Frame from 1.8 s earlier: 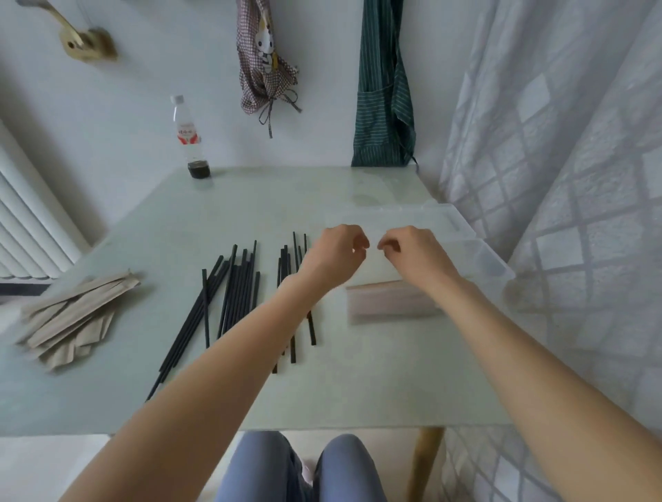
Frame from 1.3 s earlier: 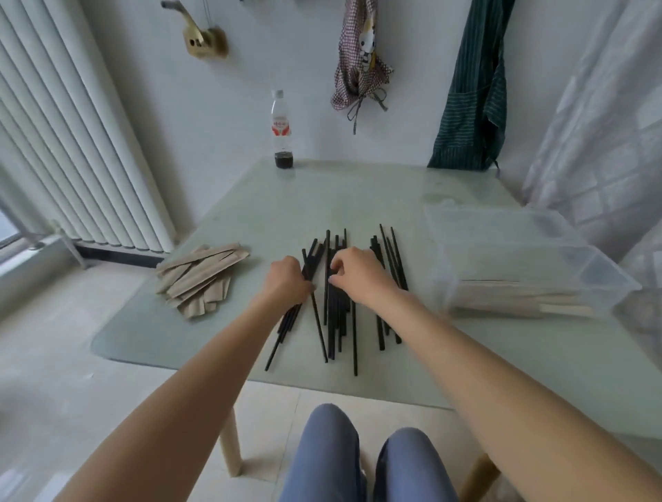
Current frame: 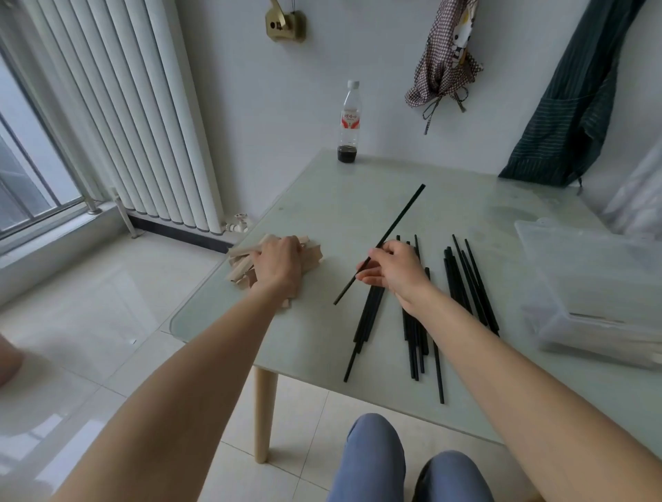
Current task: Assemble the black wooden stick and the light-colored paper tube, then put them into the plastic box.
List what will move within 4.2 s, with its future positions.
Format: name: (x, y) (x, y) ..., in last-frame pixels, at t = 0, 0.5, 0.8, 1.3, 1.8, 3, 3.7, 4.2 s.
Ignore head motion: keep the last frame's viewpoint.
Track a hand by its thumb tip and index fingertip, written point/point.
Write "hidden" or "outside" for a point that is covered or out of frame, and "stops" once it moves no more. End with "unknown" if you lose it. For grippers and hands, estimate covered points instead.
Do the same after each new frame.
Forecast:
black wooden stick: (380, 244) (442, 214) (441, 222) (416, 235) (392, 247) (329, 267) (340, 263) (347, 257)
black wooden stick: hidden hidden hidden hidden hidden (372, 302) (431, 243) (431, 245)
light brown paper sleeve: (277, 261) (325, 261) (340, 262) (342, 269) (343, 270) (300, 284) (306, 280) (310, 276)
left hand: (287, 254)/(295, 251) (356, 242)/(338, 249) (382, 248)/(361, 250) (389, 256)/(366, 270) (396, 258)/(370, 268) (345, 262)/(316, 284) (348, 261)/(330, 274) (336, 256)/(331, 261)
right hand: (371, 250)/(370, 256) (421, 218)/(417, 221) (421, 222)/(419, 226) (404, 229)/(407, 233) (411, 221)/(412, 228) (378, 291)/(374, 293) (406, 243)/(402, 244) (407, 241)/(401, 244)

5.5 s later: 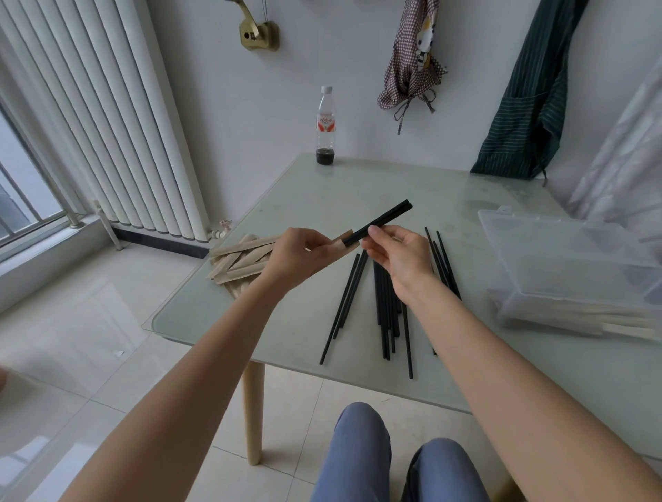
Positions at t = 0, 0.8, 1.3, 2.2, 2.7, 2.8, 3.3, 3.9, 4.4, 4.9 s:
black wooden stick: (346, 239) (517, 239) (585, 279) (579, 295) stops
black wooden stick: (350, 241) (520, 241) (588, 283) (581, 297) stops
black wooden stick: (340, 307) (340, 307) (340, 307) (340, 307) (338, 308) (334, 308) (320, 267) (355, 237) (409, 241) (427, 236)
light brown paper sleeve: (310, 260) (481, 242) (558, 275) (547, 293) stops
light brown paper sleeve: (243, 273) (243, 273) (243, 273) (243, 273) (243, 273) (243, 273) (243, 273) (279, 254) (315, 256) (315, 248)
left hand: (342, 241)/(334, 251) (547, 239)/(509, 243) (621, 283)/(589, 269) (359, 268)/(352, 260) (347, 283)/(336, 283) (346, 283)/(335, 286) (314, 252)/(314, 263) (277, 241)/(283, 244) (304, 260)/(308, 250) (323, 249)/(317, 246)
right hand: (370, 227)/(371, 229) (566, 243)/(546, 216) (647, 290)/(620, 287) (401, 256)/(391, 249) (377, 292)/(352, 281) (375, 291)/(352, 282) (314, 279)/(312, 289) (339, 250)/(334, 255) (385, 247)/(382, 252) (396, 238)/(392, 239)

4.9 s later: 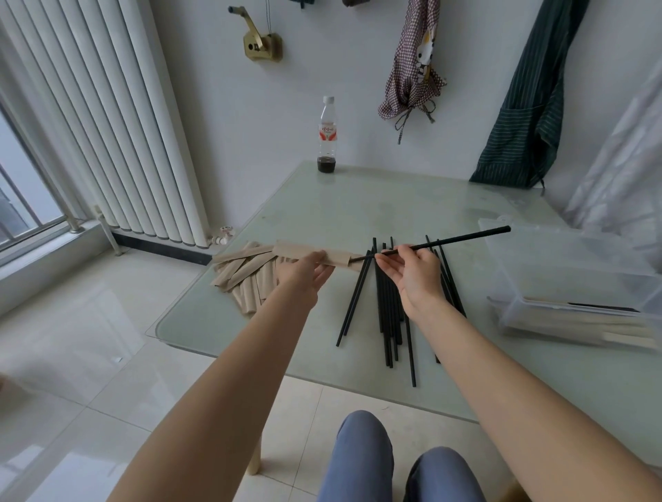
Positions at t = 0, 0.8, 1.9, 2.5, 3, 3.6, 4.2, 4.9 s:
black wooden stick: (429, 244) (391, 241) (309, 245) (306, 247) (321, 250) (338, 237) (333, 235) (353, 236)
black wooden stick: (358, 293) (358, 293) (359, 291) (355, 284) (408, 236) (397, 240) (390, 248) (368, 245)
light brown paper sleeve: (318, 256) (323, 226) (276, 241) (274, 247) (284, 252) (302, 235) (296, 229) (319, 222)
left hand: (326, 256)/(320, 253) (337, 226)/(333, 226) (299, 239)/(297, 242) (296, 242)/(295, 244) (308, 245)/(305, 246) (333, 235)/(327, 233) (323, 231)/(321, 232) (343, 230)/(343, 229)
right hand: (398, 246)/(395, 247) (387, 232)/(387, 241) (349, 292)/(359, 295) (351, 295)/(352, 297) (376, 234)/(373, 241) (366, 234)/(363, 248) (373, 244)/(374, 243) (377, 238)/(376, 243)

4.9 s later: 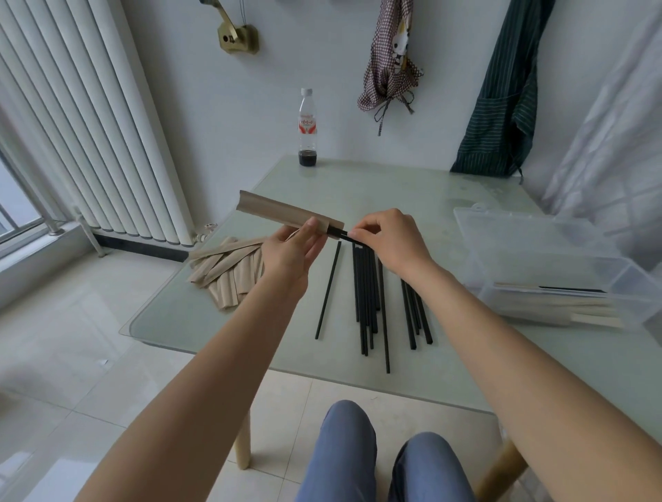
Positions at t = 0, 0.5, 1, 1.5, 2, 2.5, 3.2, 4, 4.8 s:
black wooden stick: (326, 228) (365, 224) (494, 219) (538, 244) (543, 271) (547, 287) stops
black wooden stick: (341, 236) (368, 228) (495, 223) (539, 248) (545, 273) (549, 290) stops
black wooden stick: (328, 290) (328, 290) (328, 290) (328, 290) (328, 290) (328, 290) (328, 290) (319, 289) (351, 237)
light brown paper sleeve: (291, 214) (332, 211) (468, 198) (512, 222) (512, 261) (515, 283) (524, 285) stops
light brown paper sleeve: (228, 264) (228, 264) (228, 264) (228, 264) (228, 264) (228, 264) (228, 264) (230, 264) (293, 235)
left hand: (315, 222)/(314, 221) (357, 217)/(355, 220) (494, 209)/(492, 208) (509, 222)/(468, 193) (513, 251)/(507, 254) (504, 264)/(508, 267) (336, 237)/(346, 234) (245, 275)/(242, 268) (299, 263)/(303, 262)
right hand: (350, 229)/(349, 234) (383, 235)/(383, 234) (521, 228)/(519, 234) (568, 257)/(556, 260) (573, 279)/(563, 277) (568, 280)/(561, 281) (402, 239)/(390, 233) (322, 287)/(322, 291) (344, 246)/(341, 250)

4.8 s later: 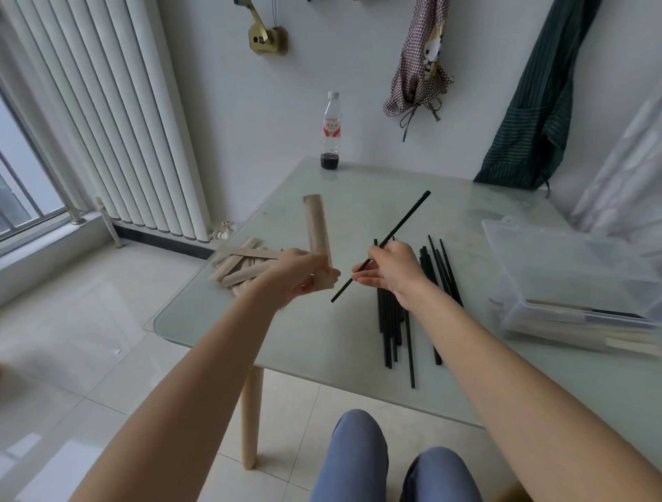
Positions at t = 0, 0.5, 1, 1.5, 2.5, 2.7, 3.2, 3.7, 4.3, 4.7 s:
black wooden stick: (381, 246) (429, 227) (463, 219) (465, 226) (428, 235) (422, 238) (400, 244) (386, 251) (337, 257) (339, 253)
light brown paper sleeve: (319, 240) (352, 243) (340, 266) (335, 251) (345, 252) (348, 257) (352, 267) (352, 268) (316, 275) (318, 270)
left hand: (325, 269)/(329, 268) (355, 250)/(353, 253) (349, 264)/(347, 266) (333, 251)/(336, 249) (365, 248)/(367, 234) (369, 248)/(368, 243) (376, 259)/(370, 264) (372, 257)/(369, 260) (351, 256)/(334, 269) (339, 253)/(332, 260)
right hand: (372, 254)/(368, 258) (414, 237)/(410, 236) (440, 229)/(438, 225) (440, 234)/(439, 233) (406, 233)/(397, 239) (407, 231)/(400, 227) (401, 230)/(406, 227) (411, 226)/(417, 224) (370, 283)/(381, 284) (381, 287)/(378, 290)

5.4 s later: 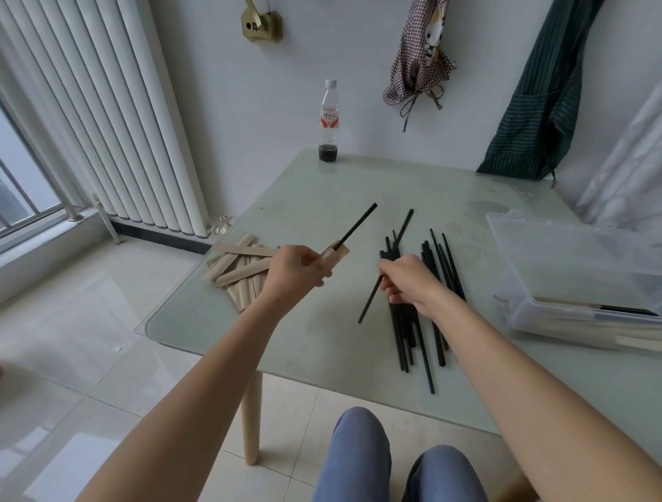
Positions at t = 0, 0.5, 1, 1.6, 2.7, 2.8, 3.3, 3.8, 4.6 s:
black wooden stick: (327, 254) (348, 261) (364, 252) (377, 247) (508, 251) (538, 257) (601, 293) (592, 304) (592, 304)
black wooden stick: (386, 266) (434, 216) (413, 229) (407, 235) (514, 254) (544, 261) (606, 296) (595, 306) (595, 306)
light brown paper sleeve: (308, 272) (322, 279) (334, 271) (350, 264) (473, 258) (505, 261) (563, 291) (563, 303) (563, 303)
left hand: (336, 254)/(329, 268) (355, 265)/(345, 278) (359, 260)/(358, 270) (373, 255)/(370, 263) (513, 258)/(498, 268) (544, 261)/(530, 273) (615, 297)/(587, 296) (479, 240)/(492, 237) (394, 290)/(381, 292)
right hand: (380, 271)/(379, 278) (408, 228)/(408, 229) (395, 234)/(394, 239) (432, 215)/(429, 221) (551, 245)/(560, 242) (596, 259)/(581, 230) (650, 301)/(621, 294) (560, 250)/(538, 243) (402, 300)/(390, 291)

